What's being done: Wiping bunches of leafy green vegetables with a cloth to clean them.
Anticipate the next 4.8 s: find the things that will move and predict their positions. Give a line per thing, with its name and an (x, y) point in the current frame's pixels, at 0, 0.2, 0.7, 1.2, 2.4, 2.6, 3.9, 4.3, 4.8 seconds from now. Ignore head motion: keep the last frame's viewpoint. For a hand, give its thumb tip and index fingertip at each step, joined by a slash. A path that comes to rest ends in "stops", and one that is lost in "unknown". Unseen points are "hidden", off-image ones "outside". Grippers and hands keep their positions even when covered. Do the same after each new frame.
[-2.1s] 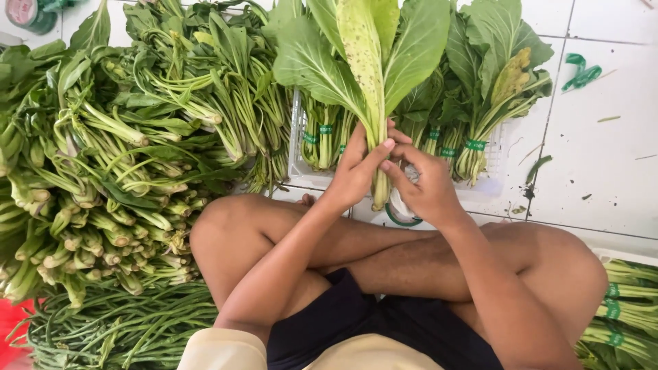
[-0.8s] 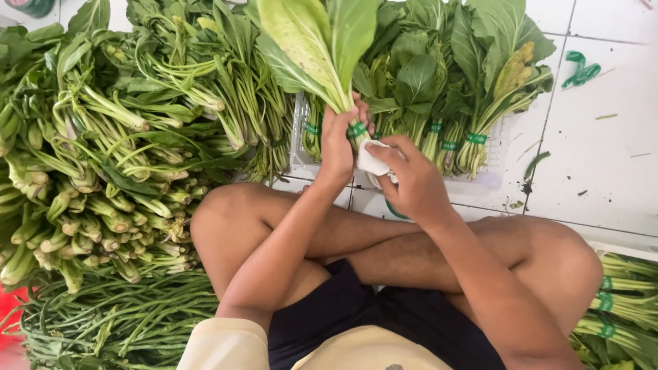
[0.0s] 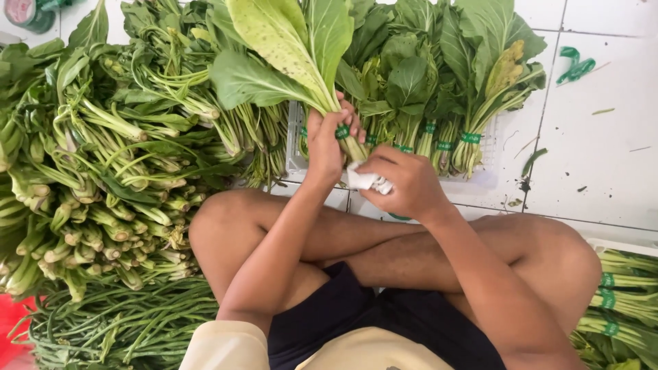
bunch of leafy greens with a spotted yellow leaf and green tape: (317, 80) (314, 79) (339, 84) (372, 89) (355, 86) (355, 86) (340, 90) (328, 87) (340, 87)
white cloth: (367, 180) (381, 177) (369, 171) (386, 157) (384, 172) (384, 162) (366, 169) (368, 197) (368, 189)
left hand: (345, 111)/(342, 96) (337, 113)/(335, 100) (345, 119)/(349, 117) (365, 123)/(382, 119) (343, 119)/(378, 115) (345, 116)/(375, 110) (349, 104)/(356, 97) (335, 98)/(334, 88) (345, 104)/(346, 99)
right hand: (358, 178)/(358, 172) (368, 177)/(376, 167) (369, 165)/(364, 155) (385, 149)/(385, 138) (376, 166)/(384, 163) (386, 154)/(381, 147) (355, 174)/(359, 158) (370, 201)/(359, 192) (369, 190)/(360, 185)

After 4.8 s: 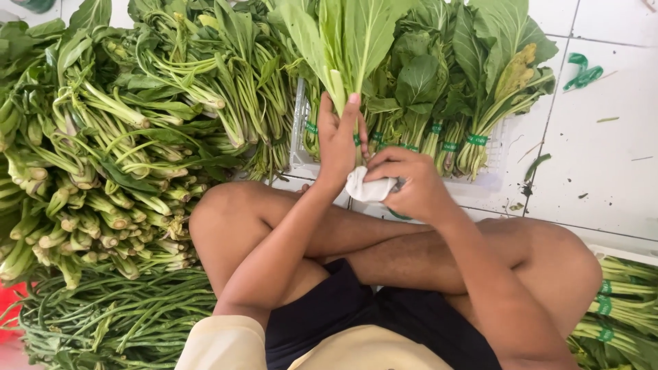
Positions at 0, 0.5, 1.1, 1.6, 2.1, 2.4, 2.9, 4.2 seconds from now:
bunch of leafy greens with a spotted yellow leaf and green tape: (345, 80) (385, 80) (390, 81) (343, 78) (333, 76) (318, 78) (338, 84) (330, 86)
white cloth: (370, 185) (395, 120) (407, 117) (370, 178) (370, 169) (388, 175) (369, 173) (362, 184)
left hand: (351, 98)/(351, 93) (363, 122)/(362, 107) (371, 131)/(365, 110) (341, 105)/(343, 77) (345, 96)/(341, 82) (328, 88)/(326, 78) (347, 97)/(343, 71) (349, 118)/(335, 109)
right hand: (371, 185)/(363, 180) (385, 145)/(396, 103) (404, 138)/(414, 108) (359, 190)/(373, 178) (364, 172)/(360, 165) (392, 170)/(386, 173) (367, 181)/(370, 171) (351, 196)/(367, 178)

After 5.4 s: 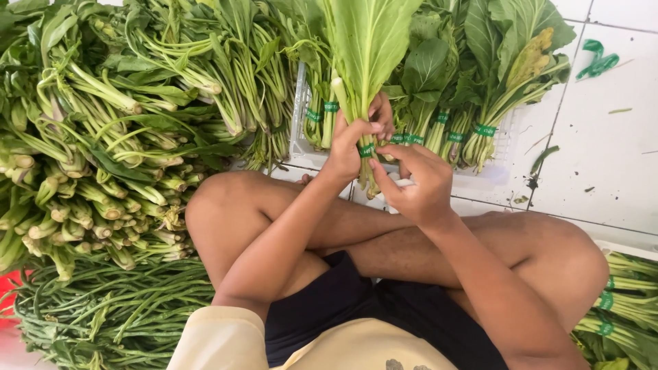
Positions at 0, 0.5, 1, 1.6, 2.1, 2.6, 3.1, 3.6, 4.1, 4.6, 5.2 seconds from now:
bunch of leafy greens with a spotted yellow leaf and green tape: (360, 84) (370, 88) (380, 89) (377, 90) (375, 91) (385, 91) (382, 89) (385, 87) (387, 85) (359, 74) (386, 87)
white cloth: (404, 185) (406, 179) (407, 173) hidden hidden (410, 173) (398, 201) (406, 213) (409, 216) (414, 196) (426, 112)
left hand: (380, 127)/(370, 115) (386, 130)/(376, 120) (390, 138)/(386, 126) (385, 134)/(381, 122) (386, 130)/(380, 117) (388, 123)/(393, 111) (372, 104)/(396, 78) (391, 102)/(390, 79) (397, 102)/(382, 91) (365, 81)/(386, 100) (397, 112)/(396, 118)
right hand: (371, 159)/(378, 149) (377, 150)/(381, 149) (390, 148)/(393, 155) (382, 159)/(377, 152) (381, 158)/(384, 155) (389, 149)/(384, 151) (387, 148)/(385, 138) (403, 156)/(385, 144) (401, 155)/(390, 139) (433, 120)/(404, 142) (414, 128)/(419, 119)

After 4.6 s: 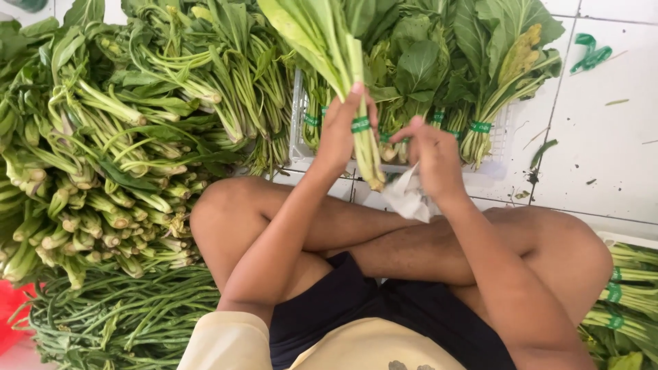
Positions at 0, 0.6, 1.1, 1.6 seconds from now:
bunch of leafy greens with a spotted yellow leaf and green tape: (347, 80) (375, 91) (347, 87) (334, 79)
white cloth: (408, 195) (411, 113) (393, 156) (379, 196)
left hand: (352, 87)/(375, 104) (386, 115)/(388, 121) (353, 100)/(369, 122) (349, 90)/(365, 102)
right hand: (421, 120)/(395, 143) (401, 129)/(404, 120) (389, 170)/(394, 154) (380, 200)/(385, 190)

